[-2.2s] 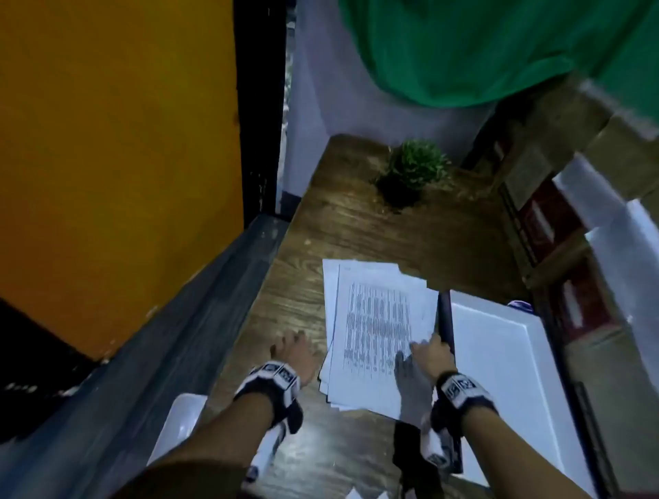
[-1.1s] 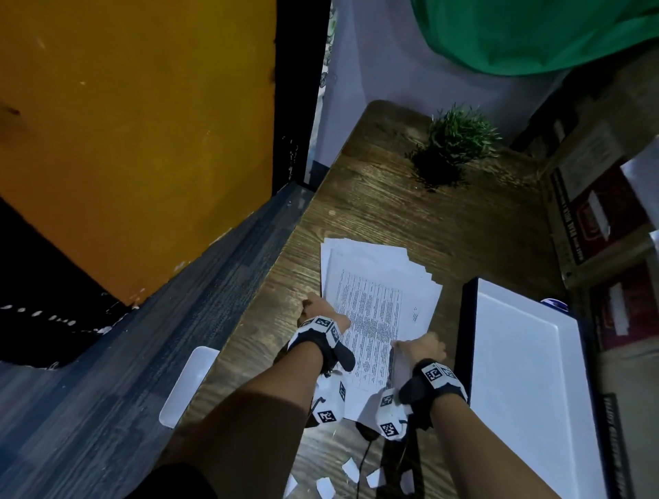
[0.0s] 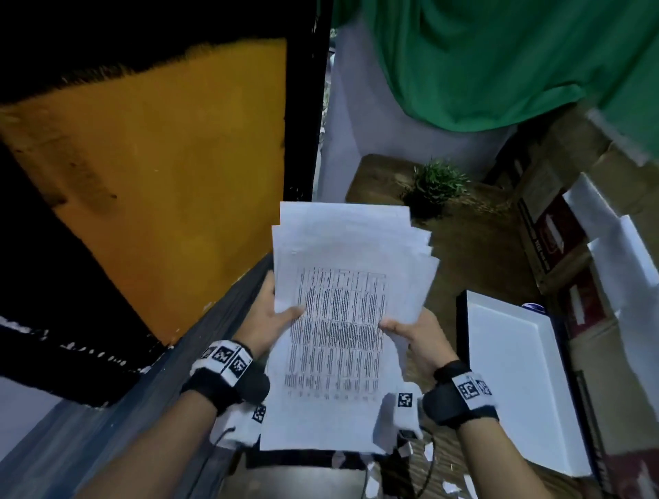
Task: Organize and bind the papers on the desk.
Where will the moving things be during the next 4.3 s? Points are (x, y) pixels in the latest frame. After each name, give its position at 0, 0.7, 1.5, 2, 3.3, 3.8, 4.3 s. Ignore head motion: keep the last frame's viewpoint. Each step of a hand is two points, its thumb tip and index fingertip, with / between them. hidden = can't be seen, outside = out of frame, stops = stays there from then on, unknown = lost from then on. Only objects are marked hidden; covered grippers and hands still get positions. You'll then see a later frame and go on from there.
stack of printed papers: (342, 327) (358, 327) (353, 325) (349, 345) (362, 338) (376, 338) (377, 345)
black stapler: hidden outside outside outside hidden outside (542, 403)
left hand: (309, 303)/(300, 264) (316, 318)/(311, 296) (306, 314)/(307, 296) (304, 347)/(303, 326) (337, 312)/(333, 302) (356, 312)/(351, 297) (348, 323)/(359, 287)
right hand: (379, 318)/(383, 307) (394, 342)/(396, 325) (393, 331)/(396, 312) (379, 366)/(383, 346) (506, 423)/(500, 425) outside (475, 324)/(486, 324)

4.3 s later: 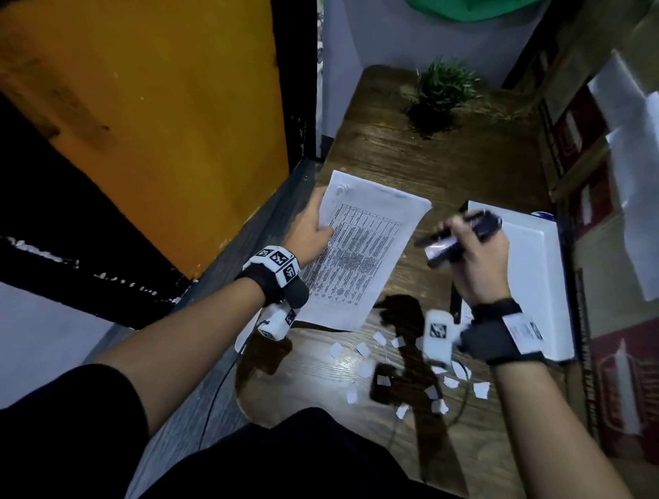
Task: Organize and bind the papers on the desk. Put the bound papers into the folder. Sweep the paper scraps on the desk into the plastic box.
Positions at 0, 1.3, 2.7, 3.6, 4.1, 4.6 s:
stack of printed papers: (356, 250) (336, 264) (382, 216) (518, 264) (516, 263) hidden
black stapler: (459, 238) (382, 175) hidden hidden hidden hidden
left hand: (327, 229)/(336, 193) (327, 234)/(336, 208) (348, 197)/(354, 172) (475, 291)/(476, 266) (485, 300)/(486, 285) unknown
right hand: (449, 217)/(460, 216) (385, 162)/(417, 149) (452, 308)/(469, 289) (545, 316)/(546, 309) (533, 315)/(547, 308) unknown

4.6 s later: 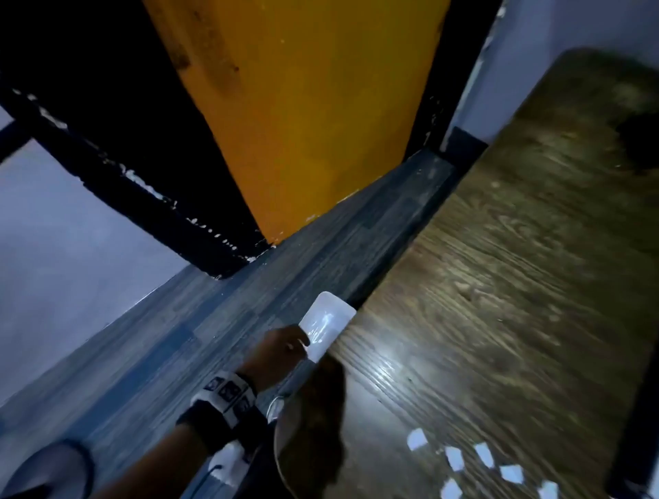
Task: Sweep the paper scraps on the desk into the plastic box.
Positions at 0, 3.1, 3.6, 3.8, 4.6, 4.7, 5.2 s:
white paper scraps: (479, 463) (479, 463) (460, 435) (451, 438) (449, 413) (463, 422) (423, 393)

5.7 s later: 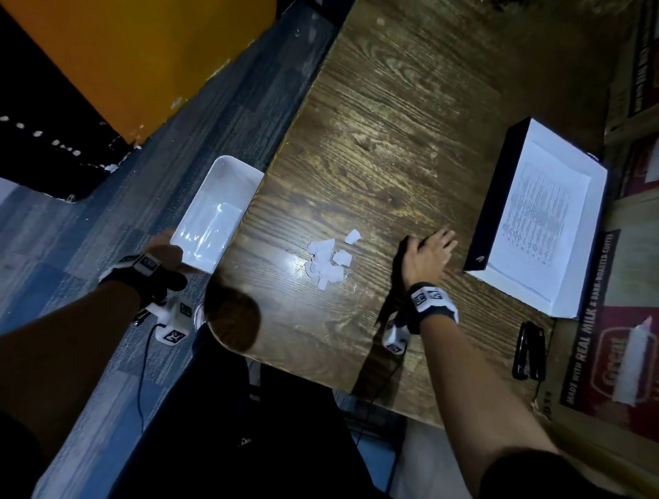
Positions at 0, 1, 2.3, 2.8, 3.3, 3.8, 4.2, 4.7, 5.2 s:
white plastic box: (217, 213) (218, 218) (218, 220) (220, 219) (206, 227) (211, 230) (209, 216) (205, 233) (204, 224)
white paper scraps: (329, 260) (329, 260) (329, 260) (315, 259) (303, 255) (274, 237) hidden hidden hidden
left hand: (176, 254)/(174, 238) (174, 255)/(187, 249) (177, 256)/(192, 238) (185, 256)/(192, 233) (168, 265)/(185, 239) (167, 273)/(177, 247) (172, 273)/(179, 254) (154, 279)/(171, 256) (166, 271)/(179, 250)
right hand: (415, 237)/(444, 232) (350, 208)/(371, 188) (350, 182)/(367, 157) (314, 258)/(311, 221) (287, 261)/(318, 235) (238, 248)/(275, 231) (161, 266)/(183, 232) (332, 261)/(364, 248) (198, 254)/(225, 228)

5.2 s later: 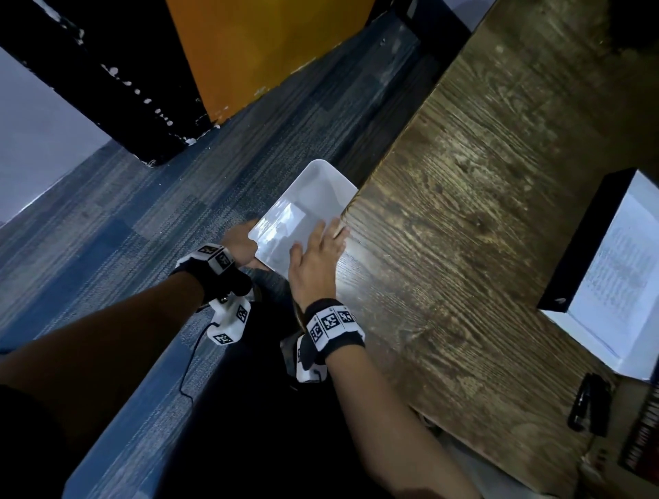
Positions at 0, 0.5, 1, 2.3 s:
left hand: (263, 251)/(275, 233) (259, 252)/(275, 228) (257, 242)/(272, 223) (247, 238)/(258, 214)
right hand: (300, 241)/(325, 222) (313, 265)/(310, 250) (457, 271)/(486, 278) (331, 292)/(348, 339)

